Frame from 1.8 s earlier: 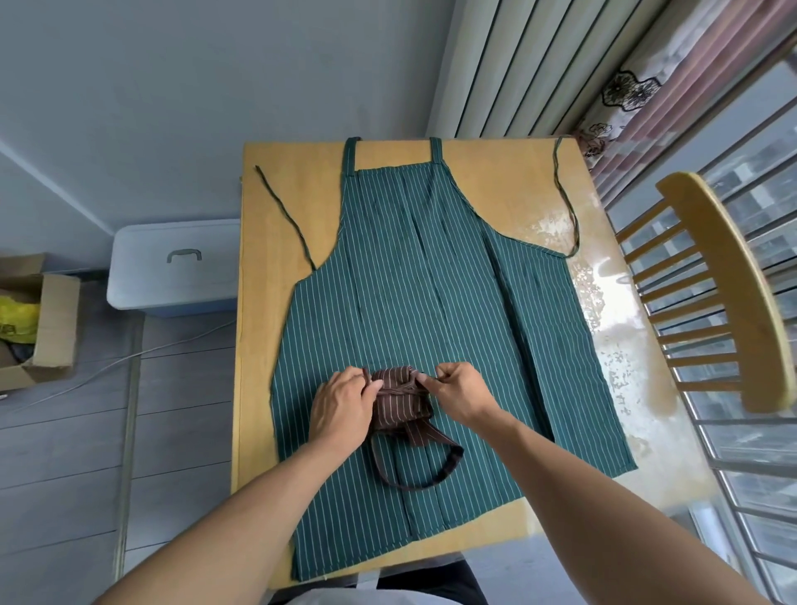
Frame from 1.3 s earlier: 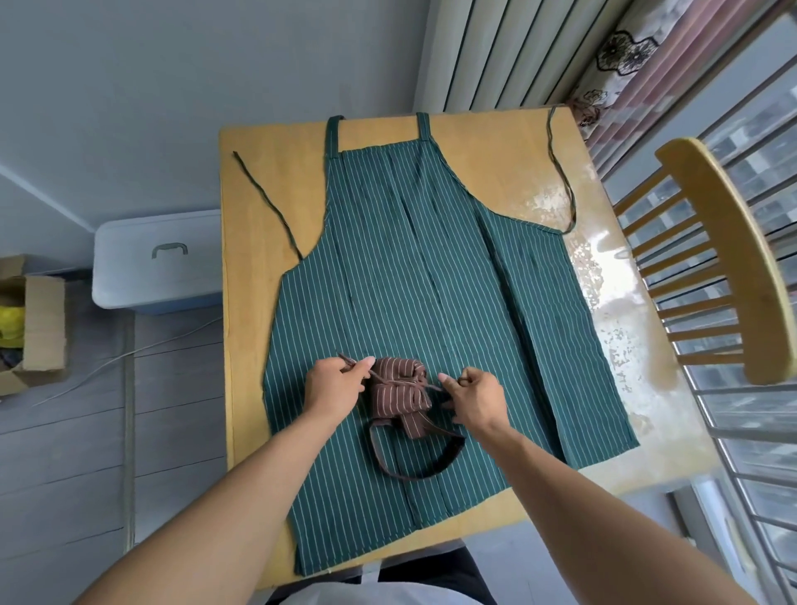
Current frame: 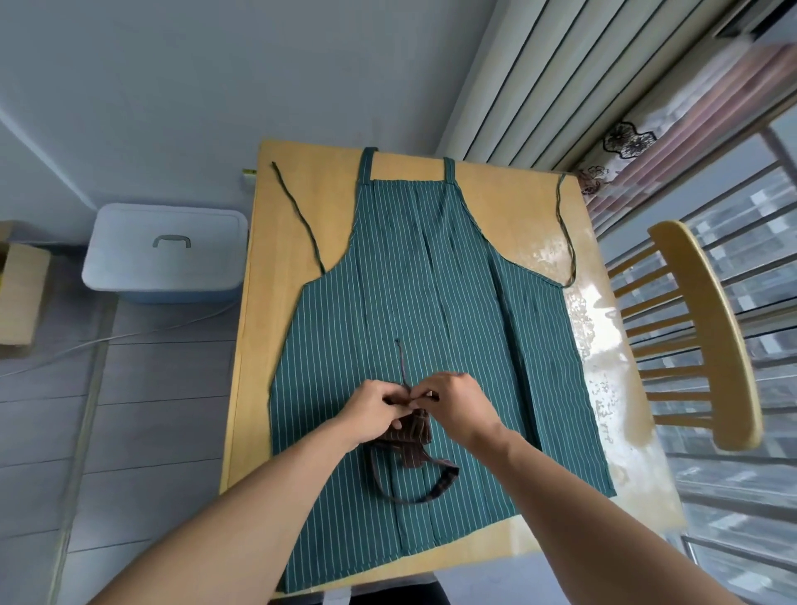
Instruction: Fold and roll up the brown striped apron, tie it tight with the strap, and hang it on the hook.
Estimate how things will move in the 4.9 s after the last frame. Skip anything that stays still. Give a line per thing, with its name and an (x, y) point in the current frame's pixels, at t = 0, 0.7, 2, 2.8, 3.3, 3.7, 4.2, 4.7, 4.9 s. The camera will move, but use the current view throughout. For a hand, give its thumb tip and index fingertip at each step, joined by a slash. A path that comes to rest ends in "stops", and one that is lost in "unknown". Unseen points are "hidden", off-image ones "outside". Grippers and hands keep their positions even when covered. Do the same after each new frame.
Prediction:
brown striped apron: (406, 422) (407, 417) (404, 417) (418, 382) (585, 426) outside hidden hidden hidden
left hand: (412, 407)/(419, 404) (405, 408)/(405, 426) (385, 411)/(371, 425) (413, 402)/(415, 388) (590, 497)/(599, 413) outside unknown
right hand: (414, 398)/(411, 394) (419, 407)/(420, 415) (432, 415)/(432, 426) (444, 360)/(441, 376) (629, 416)/(627, 406) outside unknown

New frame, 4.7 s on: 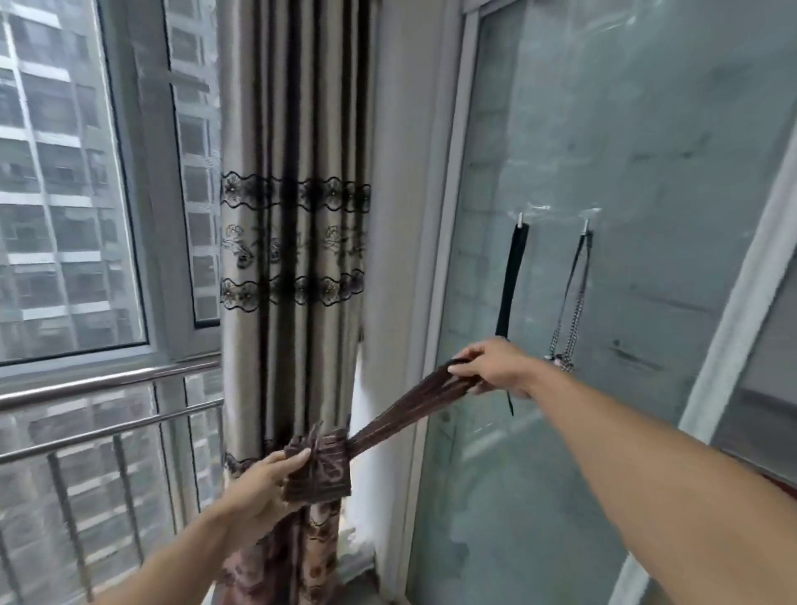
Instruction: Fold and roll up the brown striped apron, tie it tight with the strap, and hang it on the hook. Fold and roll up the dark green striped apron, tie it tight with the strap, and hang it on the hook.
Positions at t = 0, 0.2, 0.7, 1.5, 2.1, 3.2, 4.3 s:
brown striped apron: (320, 467) (379, 425) (490, 295) (531, 283) (542, 298) hidden hidden
left hand: (312, 461)/(321, 461) (363, 445)/(369, 425) (513, 229)/(503, 234) (562, 165)/(558, 167) (559, 186)/(556, 184) (236, 298)/(228, 300) unknown
right hand: (450, 376)/(450, 373) (449, 297)/(445, 292) (506, 170)/(505, 163) (576, 151)/(578, 139) (582, 133)/(577, 138) (227, 249)/(235, 252) unknown

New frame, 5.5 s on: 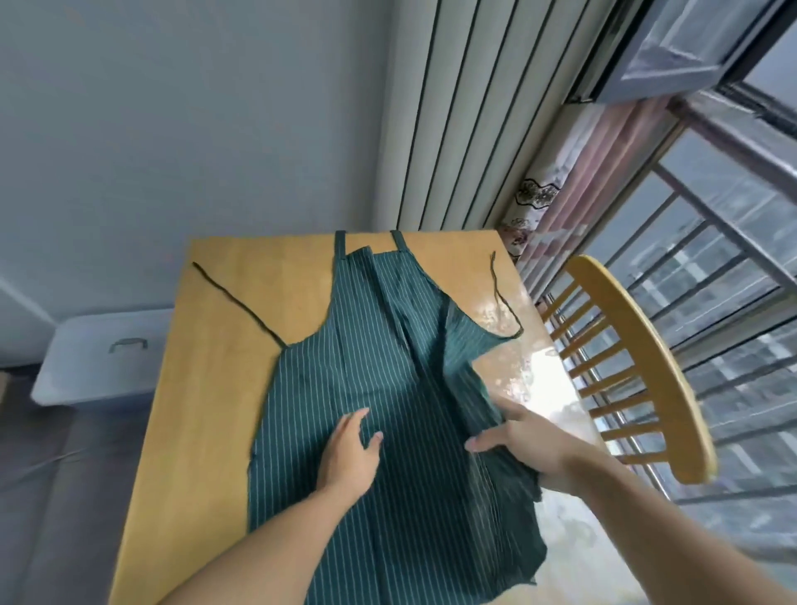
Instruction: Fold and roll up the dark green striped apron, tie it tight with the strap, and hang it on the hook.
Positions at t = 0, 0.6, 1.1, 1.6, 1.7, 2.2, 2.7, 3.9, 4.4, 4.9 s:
dark green striped apron: (405, 424) (341, 432) (348, 421) (350, 413) (351, 411) (347, 417) (335, 430) (354, 467) (353, 487) (354, 455)
left hand: (379, 429)/(365, 405) (297, 436)/(283, 408) (287, 417)/(280, 426) (275, 348)/(277, 345) (256, 350)/(253, 358) (312, 381)/(311, 353) (279, 387)/(274, 376) outside/(279, 571) (293, 516)/(277, 532) (324, 424)/(302, 384)
right hand: (468, 450)/(455, 402) (364, 499)/(364, 480) (394, 401)/(401, 360) (386, 406)/(391, 368) (385, 407)/(392, 369) (379, 398)/(389, 378) (244, 346)/(191, 321) (455, 575)/(467, 570) outside (402, 372)/(411, 364)

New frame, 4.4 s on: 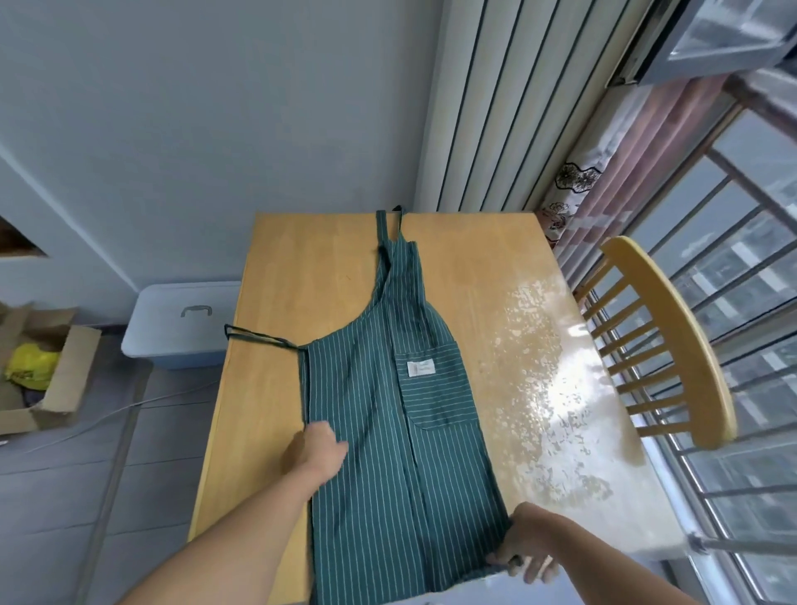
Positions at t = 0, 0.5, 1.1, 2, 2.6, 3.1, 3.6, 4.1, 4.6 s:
dark green striped apron: (392, 424) (394, 400) (394, 363) (398, 354) (394, 366) (390, 392) (394, 412) (350, 418) (340, 424)
left hand: (342, 443)/(330, 451) (369, 373)/(351, 340) (397, 246)/(387, 258) (402, 256)/(384, 251) (376, 317)/(369, 305) (392, 397)/(379, 352) (387, 464)/(381, 401) (327, 382)/(334, 402) (304, 444)/(296, 424)
right hand: (492, 567)/(518, 545) (439, 332)/(447, 327) (414, 264)/(409, 279) (432, 260)/(435, 268) (430, 256)/(435, 267) (439, 375)/(459, 375) (479, 472)/(482, 475) (339, 509)/(320, 462) (372, 514)/(394, 479)

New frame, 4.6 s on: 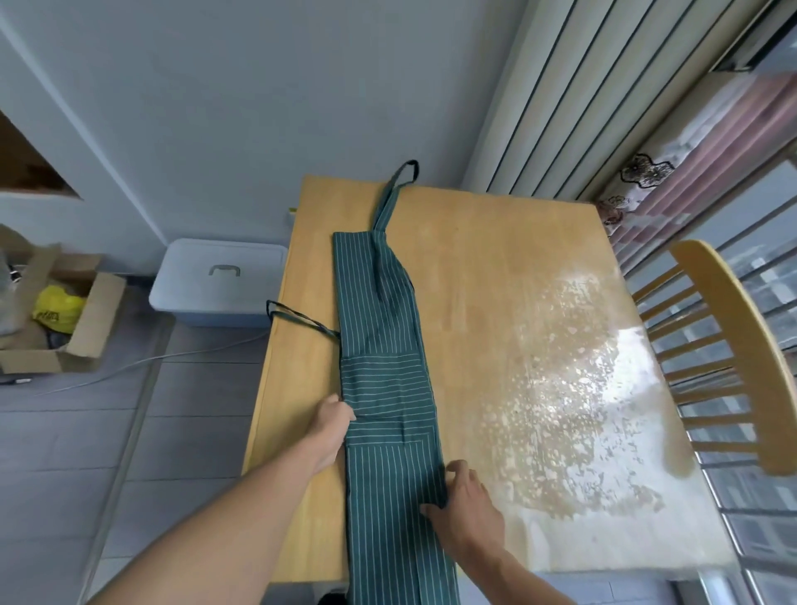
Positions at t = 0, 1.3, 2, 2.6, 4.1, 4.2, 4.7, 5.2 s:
dark green striped apron: (390, 405) (407, 461) (412, 408) (411, 406) (410, 426) (409, 424) (404, 416) (401, 415)
left hand: (351, 421)/(340, 399) (396, 497)/(400, 504) (386, 389)/(377, 386) (382, 371)/(372, 355) (387, 429)/(364, 449) (383, 418)/(366, 442) (379, 407)/(373, 417) (334, 377)/(325, 398)
right hand: (423, 501)/(445, 469) (442, 408)/(419, 418) (439, 324)/(449, 331) (437, 371)/(438, 359) (451, 439)/(452, 445) (450, 424)/(452, 437) (442, 405)/(446, 414) (423, 400)/(425, 373)

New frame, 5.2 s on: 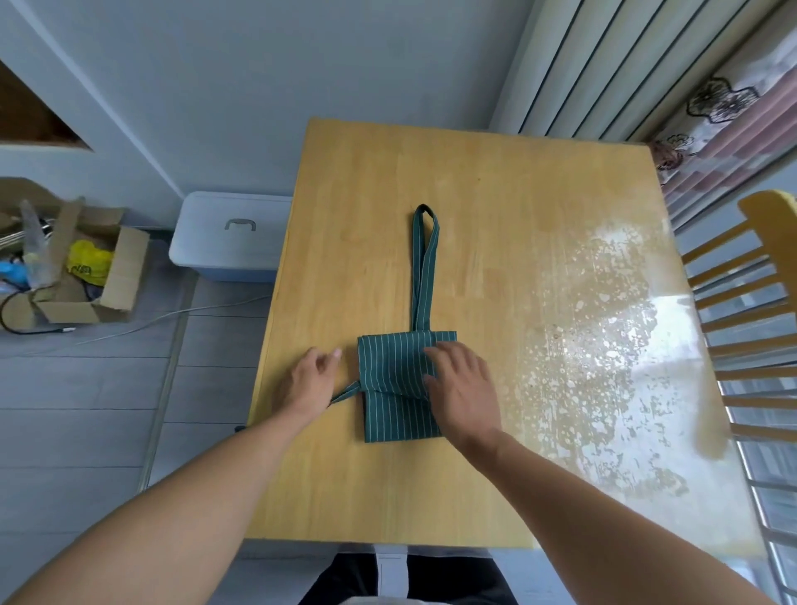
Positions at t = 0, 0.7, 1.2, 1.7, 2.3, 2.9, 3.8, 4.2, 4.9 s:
dark green striped apron: (403, 387) (410, 387) (410, 386) (407, 386) (413, 383) (418, 374) (424, 361) (419, 357) (435, 397)
left hand: (335, 345)/(328, 365) (351, 396)/(344, 400) (156, 370)/(134, 332) (366, 395)/(375, 345) (419, 422)/(402, 349) (427, 436)/(418, 347) (404, 367)/(396, 355) (392, 352)/(373, 341) (436, 420)/(418, 383)
right hand: (428, 372)/(431, 343) (385, 429)/(384, 361) (386, 435)/(379, 361) (415, 452)/(414, 372) (429, 396)/(461, 373) (425, 378)/(433, 353) (444, 377)/(460, 355) (452, 341)/(465, 345) (441, 384)/(443, 356)

